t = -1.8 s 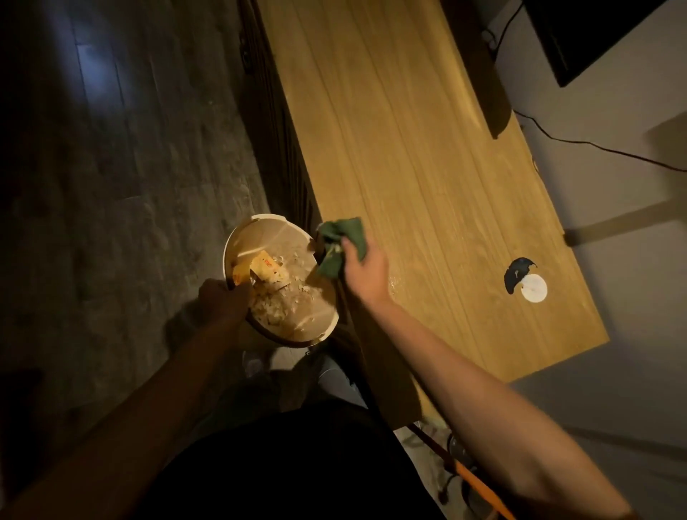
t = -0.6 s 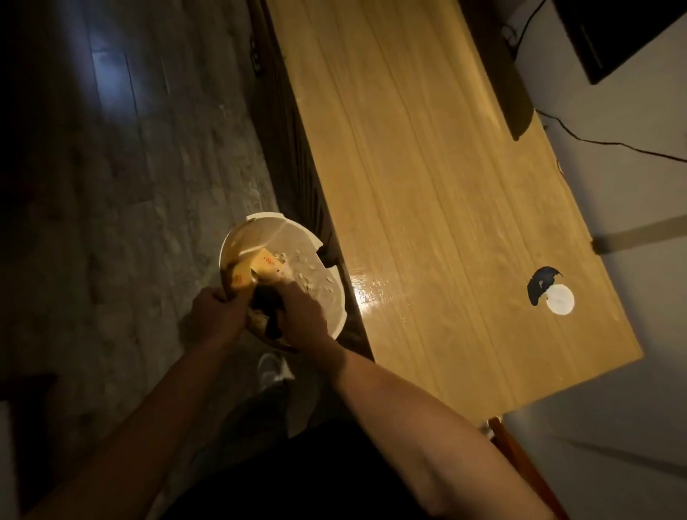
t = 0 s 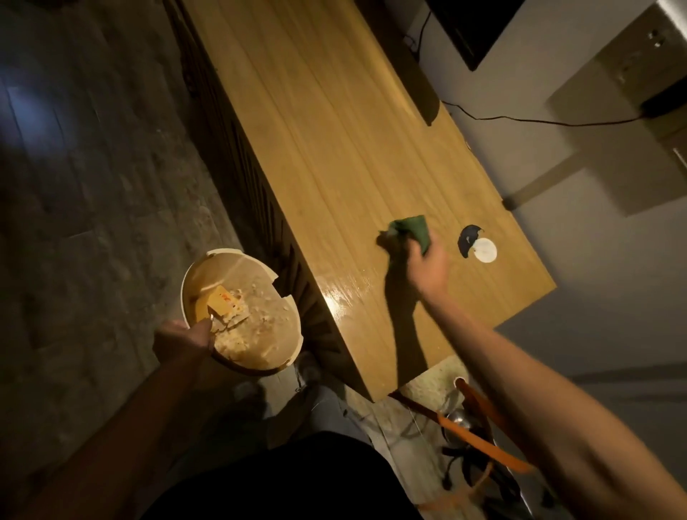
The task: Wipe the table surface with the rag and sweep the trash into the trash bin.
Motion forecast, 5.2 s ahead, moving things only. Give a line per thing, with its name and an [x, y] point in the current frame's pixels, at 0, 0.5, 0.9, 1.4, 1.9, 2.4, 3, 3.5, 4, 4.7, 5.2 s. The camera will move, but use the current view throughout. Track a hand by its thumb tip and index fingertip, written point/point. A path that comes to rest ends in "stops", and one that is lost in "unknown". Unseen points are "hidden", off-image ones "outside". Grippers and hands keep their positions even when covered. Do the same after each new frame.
green rag: [412, 232] [425, 235] [242, 345] [408, 244] [372, 292] [317, 350] [536, 262] [460, 303] [290, 408] [400, 360] [326, 394]
beige plastic trash bin: [240, 311] [269, 321] [269, 322] [266, 348] [277, 352] [266, 371] [291, 376] [300, 383] [301, 402] [293, 406] [279, 405]
left hand: [209, 319]/[198, 331] [240, 334]/[224, 339] [231, 342]/[222, 350] [237, 362]/[220, 369] [241, 369]/[230, 375] [235, 390]/[220, 403] [263, 400]/[255, 410] [272, 406]/[264, 411] [264, 422]/[254, 436] [264, 421]/[246, 432] [247, 415]/[234, 424]
right hand: [412, 241]/[413, 228] [421, 260]/[435, 228] [244, 360]/[240, 335] [416, 254]/[413, 233] [367, 321]/[374, 284] [325, 352]/[323, 328] [541, 274]/[545, 267] [448, 320]/[458, 291] [304, 422]/[291, 387] [409, 389]/[402, 348] [340, 402]/[333, 368]

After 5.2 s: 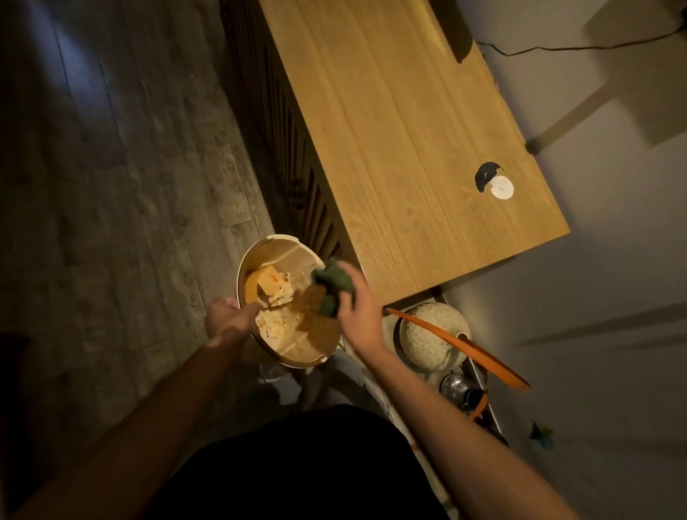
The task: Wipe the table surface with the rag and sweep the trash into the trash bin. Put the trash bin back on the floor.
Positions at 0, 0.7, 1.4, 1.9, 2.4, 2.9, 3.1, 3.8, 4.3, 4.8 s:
green rag: [333, 285] [279, 263] [269, 165] [243, 95] [193, 12] outside outside [202, 54] [191, 39] outside
beige plastic trash bin: [288, 301] [269, 267] [212, 202] [197, 141] [177, 77] [147, 26] [151, 32] [211, 98] [196, 88] [199, 88]
left hand: [258, 305]/[246, 310] [241, 271]/[232, 280] [156, 190]/[149, 203] [134, 103]/[138, 122] [113, 34]/[115, 46] outside outside/[116, 5] [181, 84]/[178, 85] [161, 60]/[161, 75] outside
right hand: [346, 293]/[342, 263] [295, 265]/[284, 238] [272, 162]/[271, 146] [248, 89]/[248, 84] outside/[195, 1] outside outside [200, 52]/[206, 50] [190, 37]/[197, 34] outside

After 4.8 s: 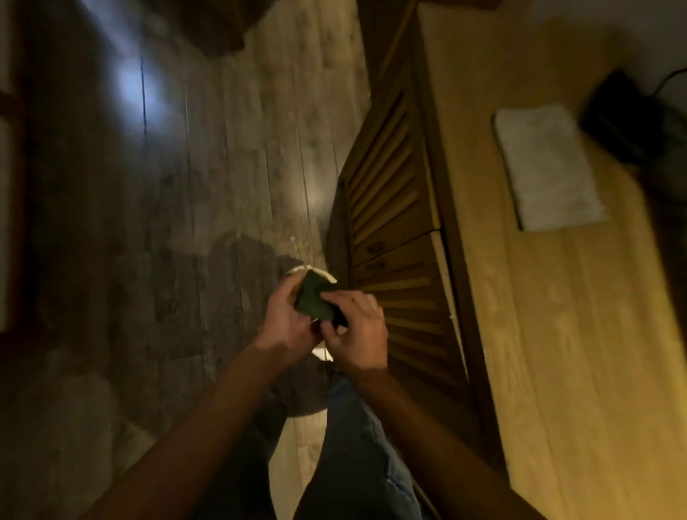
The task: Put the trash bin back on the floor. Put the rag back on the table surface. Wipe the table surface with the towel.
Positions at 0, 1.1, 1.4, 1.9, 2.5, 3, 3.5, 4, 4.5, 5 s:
green rag: [318, 299] [477, 243] [480, 207] [465, 184] [471, 183] stops
light grey towel: [549, 168] [549, 168] [549, 168] [549, 168] [546, 168] [622, 221] [540, 297] [517, 303] [523, 307] [595, 291]
left hand: [303, 275]/[329, 283] [496, 218]/[487, 220] [496, 181]/[492, 189] [474, 160]/[471, 150] [498, 138]/[513, 144] [633, 164]/[628, 168] [480, 273]/[485, 271] [520, 293]/[542, 277] [520, 295]/[546, 281] [621, 280]/[636, 267]
right hand: [325, 324]/[323, 296] [523, 248]/[511, 238] [519, 209]/[526, 205] [496, 184]/[500, 192] [538, 219]/[534, 215] outside/[680, 273] [505, 386]/[514, 377] [527, 307]/[556, 306] [532, 307]/[558, 306] [624, 289]/[641, 290]

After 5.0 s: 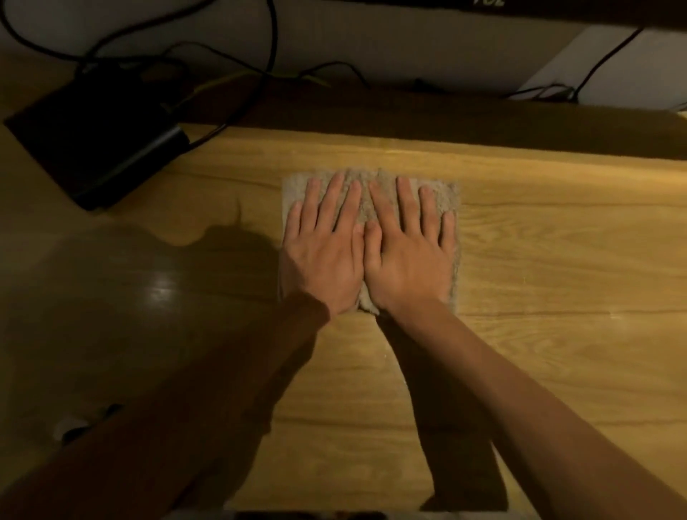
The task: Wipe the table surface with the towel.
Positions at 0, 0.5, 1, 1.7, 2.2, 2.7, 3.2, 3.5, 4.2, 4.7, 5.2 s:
light grey towel: [369, 240] [372, 155] [413, 319] [453, 353] [455, 195] [455, 149] [517, 266] [575, 395] [577, 314] [562, 163] [580, 175]
left hand: [360, 225]/[347, 184] [361, 145]/[350, 134] [413, 337]/[412, 286] [466, 364]/[460, 316] [469, 182]/[461, 148] [465, 144]/[439, 141] [551, 279]/[541, 235] [615, 433]/[604, 380] [615, 323]/[609, 279] [590, 150]/[559, 144] [624, 168]/[598, 145]
right hand: [375, 224]/[381, 186] [380, 143]/[389, 130] [429, 334]/[434, 285] [479, 361]/[490, 310] [484, 179]/[485, 144] [490, 138]/[478, 146] [558, 274]/[558, 229] [627, 427]/[623, 373] [627, 322]/[628, 275] [613, 149]/[599, 145] [643, 168]/[629, 144]

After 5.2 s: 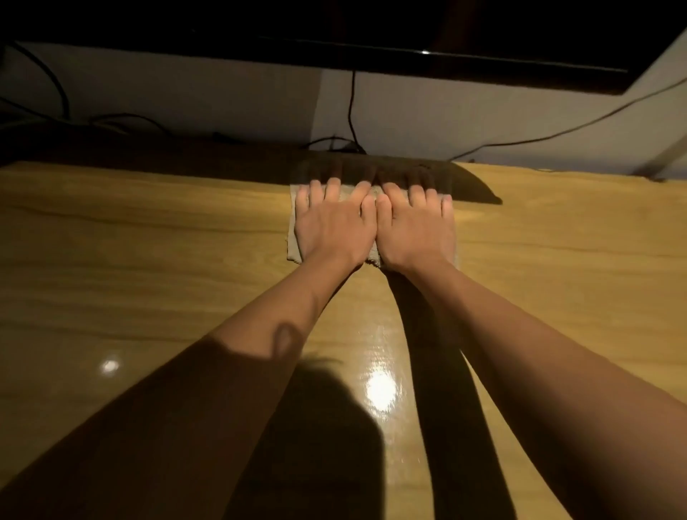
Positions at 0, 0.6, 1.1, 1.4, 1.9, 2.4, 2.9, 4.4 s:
light grey towel: [372, 212] [470, 479] [491, 478] [485, 334] [478, 198] [509, 247] [661, 511] [592, 211]
left hand: [369, 196]/[362, 180] [477, 470]/[467, 401] [493, 458]/[484, 395] [485, 312]/[477, 272] [469, 194]/[450, 211] [517, 229]/[503, 198] [683, 506]/[646, 431] [605, 190]/[586, 164]
right hand: [388, 196]/[392, 179] [498, 473]/[493, 407] [517, 463]/[515, 399] [506, 316]/[504, 274] [495, 184]/[494, 156] [534, 232]/[527, 200] outside/[676, 434] [623, 195]/[609, 169]

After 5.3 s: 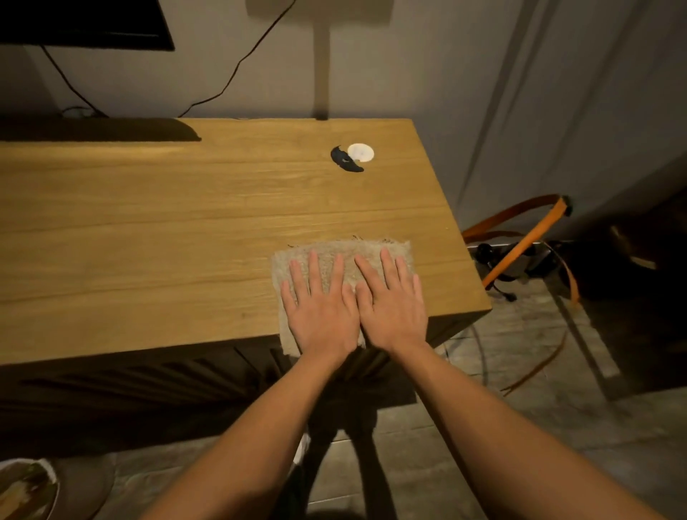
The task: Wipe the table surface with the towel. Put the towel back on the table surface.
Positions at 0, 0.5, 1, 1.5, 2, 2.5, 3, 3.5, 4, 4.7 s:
light grey towel: [346, 295] [358, 213] [369, 144] [367, 144] [386, 170] [405, 226] [423, 285] [419, 290] [422, 293] [399, 334]
left hand: [346, 282]/[334, 252] [352, 196]/[344, 176] [365, 128]/[358, 111] [366, 130]/[360, 114] [388, 160]/[382, 142] [404, 220]/[396, 199] [423, 289]/[407, 258] [391, 372]/[399, 295] [382, 352]/[398, 296] [338, 380]/[356, 351]
right hand: [362, 282]/[363, 254] [370, 197]/[370, 177] [378, 128]/[378, 116] [378, 132]/[383, 119] [399, 163]/[405, 148] [422, 223]/[428, 200] [441, 287]/[444, 255] [466, 360]/[450, 286] [490, 335]/[447, 285] [479, 326]/[444, 314]

